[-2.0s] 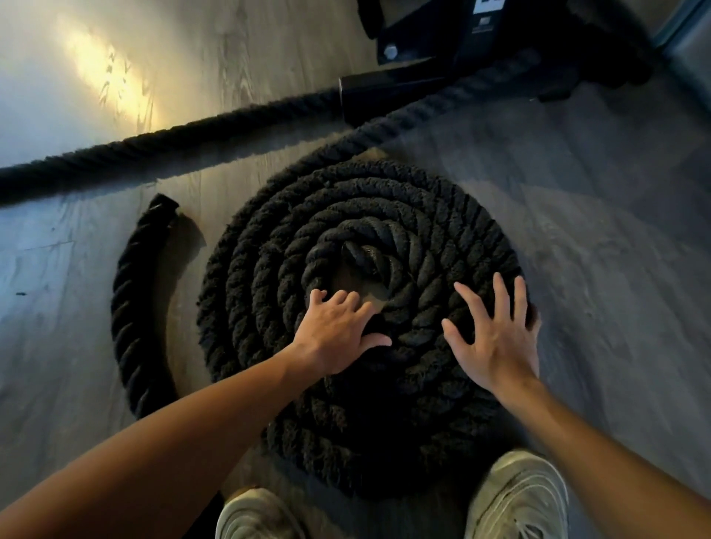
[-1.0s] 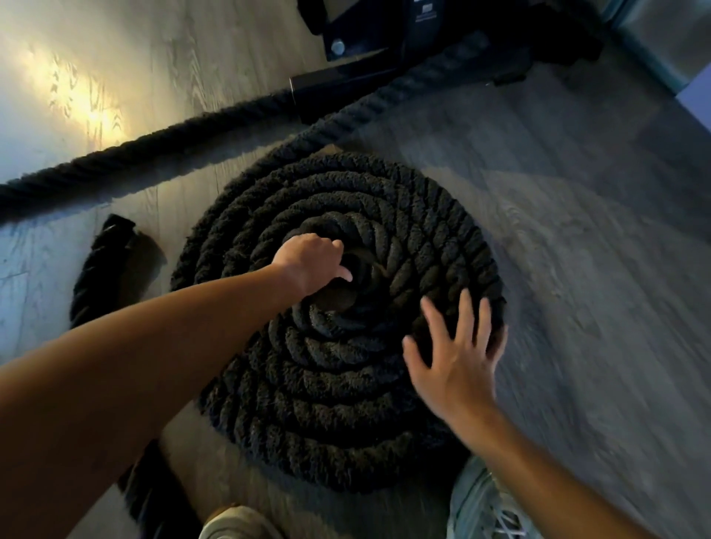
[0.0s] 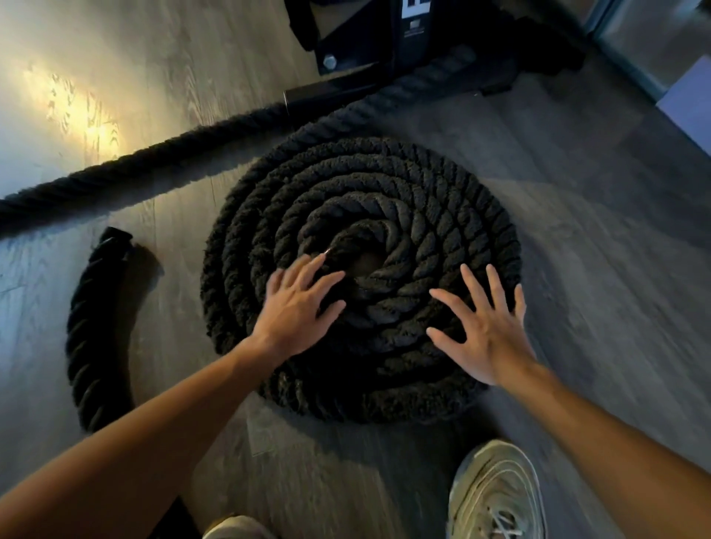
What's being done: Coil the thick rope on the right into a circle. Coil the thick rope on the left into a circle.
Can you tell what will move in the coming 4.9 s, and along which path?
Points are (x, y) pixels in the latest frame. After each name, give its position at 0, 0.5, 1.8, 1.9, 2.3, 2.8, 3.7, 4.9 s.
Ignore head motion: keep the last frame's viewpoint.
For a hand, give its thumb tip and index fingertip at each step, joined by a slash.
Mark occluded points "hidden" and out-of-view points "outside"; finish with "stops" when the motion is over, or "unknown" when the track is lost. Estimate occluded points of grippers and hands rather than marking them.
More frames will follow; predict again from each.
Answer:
thick black battle rope: (362, 278) (362, 276) (488, 231) (508, 227) (517, 227) (572, 201) (630, 175) (475, 206)
thick black battle rope: (93, 328) (93, 328) (93, 328) (93, 328) (93, 328) (93, 328) (93, 328) (109, 387)
left hand: (333, 298)/(328, 269) (263, 270)/(233, 242) (358, 310)/(349, 289) (369, 328)/(369, 297) (342, 253)/(338, 239) (423, 292)/(415, 262) (494, 279)/(476, 251) (210, 353)/(163, 328)
right hand: (432, 328)/(436, 288) (393, 361)/(416, 319) (532, 296)/(560, 254) (553, 288)/(581, 246) (468, 341)/(527, 315) (561, 312)/(607, 265) (561, 307)/(594, 270) (290, 354)/(298, 338)

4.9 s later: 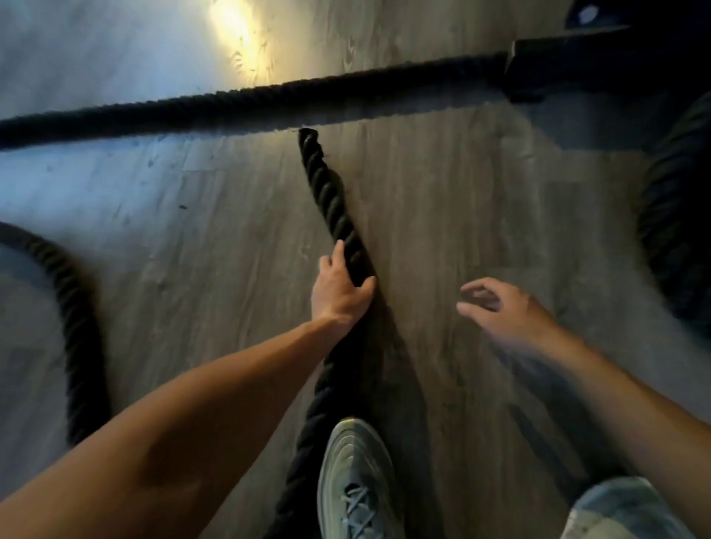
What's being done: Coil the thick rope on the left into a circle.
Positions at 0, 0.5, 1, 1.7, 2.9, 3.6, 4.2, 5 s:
thick black battle rope: (353, 272) (525, 347) (557, 345) (551, 356) (499, 356) (510, 342) (494, 310) (495, 315)
left hand: (370, 278)/(336, 242) (489, 380)/(509, 324) (427, 383)/(426, 338) (462, 382)/(463, 339) (493, 313)/(457, 341) (413, 365)/(425, 341) (426, 339)/(417, 306) (403, 329)/(415, 304)
right hand: (455, 307)/(461, 295) (560, 287)/(589, 286) (617, 255)/(622, 181) (516, 299)/(465, 271) (496, 349)/(529, 309) (464, 345)/(523, 281) (522, 330)/(552, 291) (496, 311)/(548, 275)

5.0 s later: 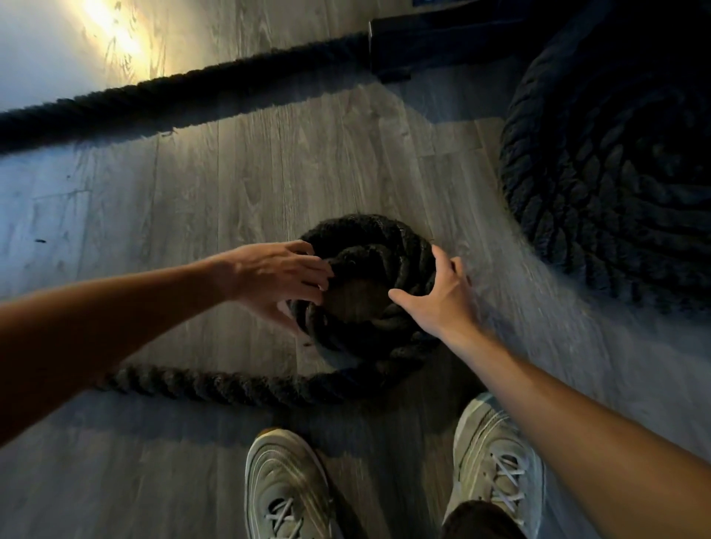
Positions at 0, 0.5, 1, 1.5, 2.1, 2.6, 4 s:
thick black battle rope: (364, 300) (363, 295) (365, 303) (373, 310) (350, 313) (347, 314) (342, 294)
left hand: (306, 327)/(318, 299) (333, 340)/(321, 311) (399, 344)/(369, 327) (343, 321)/(353, 296) (373, 320)/(342, 306) (378, 323)/(348, 301) (270, 273)/(257, 252)
right hand: (392, 290)/(436, 245) (401, 283)/(439, 245) (393, 300)/(448, 243) (397, 301)/(441, 237) (411, 289)/(431, 254) (397, 295)/(436, 253) (400, 340)/(442, 315)

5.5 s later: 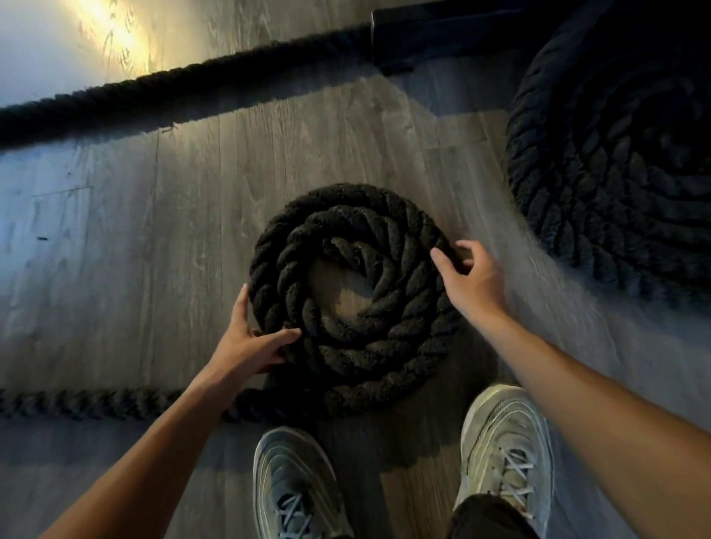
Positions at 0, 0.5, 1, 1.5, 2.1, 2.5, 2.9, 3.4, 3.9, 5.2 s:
thick black battle rope: (353, 295) (350, 283) (350, 281) (345, 273) (348, 276) (343, 270) (348, 272) (346, 269) (342, 271) (342, 263)
left hand: (296, 331)/(253, 289) (278, 296)/(247, 264) (262, 273)/(247, 290) (252, 274)/(235, 277) (250, 270)/(236, 277) (260, 291)/(214, 251) (276, 310)/(245, 286) (249, 261)/(224, 249) (277, 320)/(228, 283) (248, 270)/(222, 259)
right hand: (436, 254)/(457, 245) (434, 292)/(456, 266) (437, 257)/(460, 252) (429, 273)/(458, 252) (427, 300)/(463, 282) (428, 272)/(457, 250) (437, 239)/(461, 238) (417, 316)/(456, 298) (434, 234)/(457, 242) (427, 320)/(464, 302)

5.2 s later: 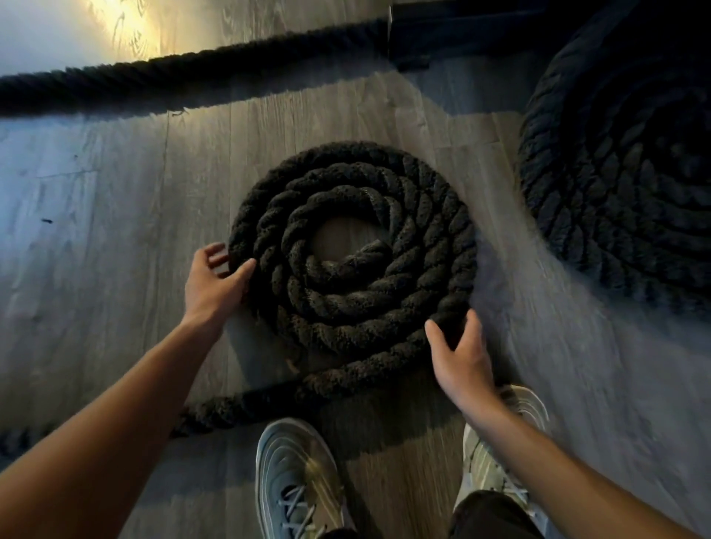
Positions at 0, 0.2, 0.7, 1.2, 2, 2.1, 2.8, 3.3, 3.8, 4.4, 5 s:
thick black battle rope: (351, 258) (351, 252) (350, 254) (345, 247) (346, 246) (346, 243) (353, 249) (350, 243) (353, 253) (351, 245) (351, 242)
left hand: (256, 261)/(230, 249) (253, 263)/(223, 238) (264, 284)/(236, 282) (247, 265)/(217, 240) (249, 252)/(214, 232) (252, 258)/(212, 233) (253, 260)/(220, 254) (262, 291)/(209, 261) (248, 278)/(218, 270) (282, 316)/(236, 294) (248, 261)/(201, 245)
right hand: (434, 317)/(471, 302) (440, 299)/(471, 281) (460, 237)/(477, 234) (439, 289)/(468, 278) (415, 319)/(462, 302) (424, 306)/(468, 286) (443, 305)/(482, 287) (460, 261)/(487, 244) (451, 285)/(491, 273) (461, 235)/(488, 231) (421, 330)/(469, 307)

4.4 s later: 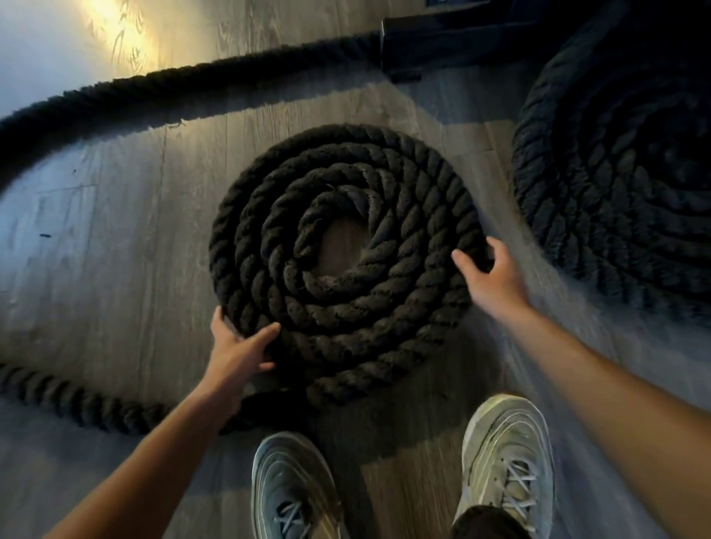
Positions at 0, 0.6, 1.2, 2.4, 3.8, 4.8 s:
thick black battle rope: (347, 256) (347, 253) (347, 246) (344, 249) (336, 251) (332, 255)
left hand: (278, 328)/(232, 306) (244, 273)/(197, 257) (298, 324)/(240, 299) (244, 287)/(216, 291) (229, 293)/(191, 275) (236, 307)/(196, 289)
right hand: (456, 245)/(484, 240) (417, 341)/(466, 316) (464, 235)/(481, 248) (452, 291)/(490, 266) (446, 297)/(481, 287) (463, 266)/(491, 251)

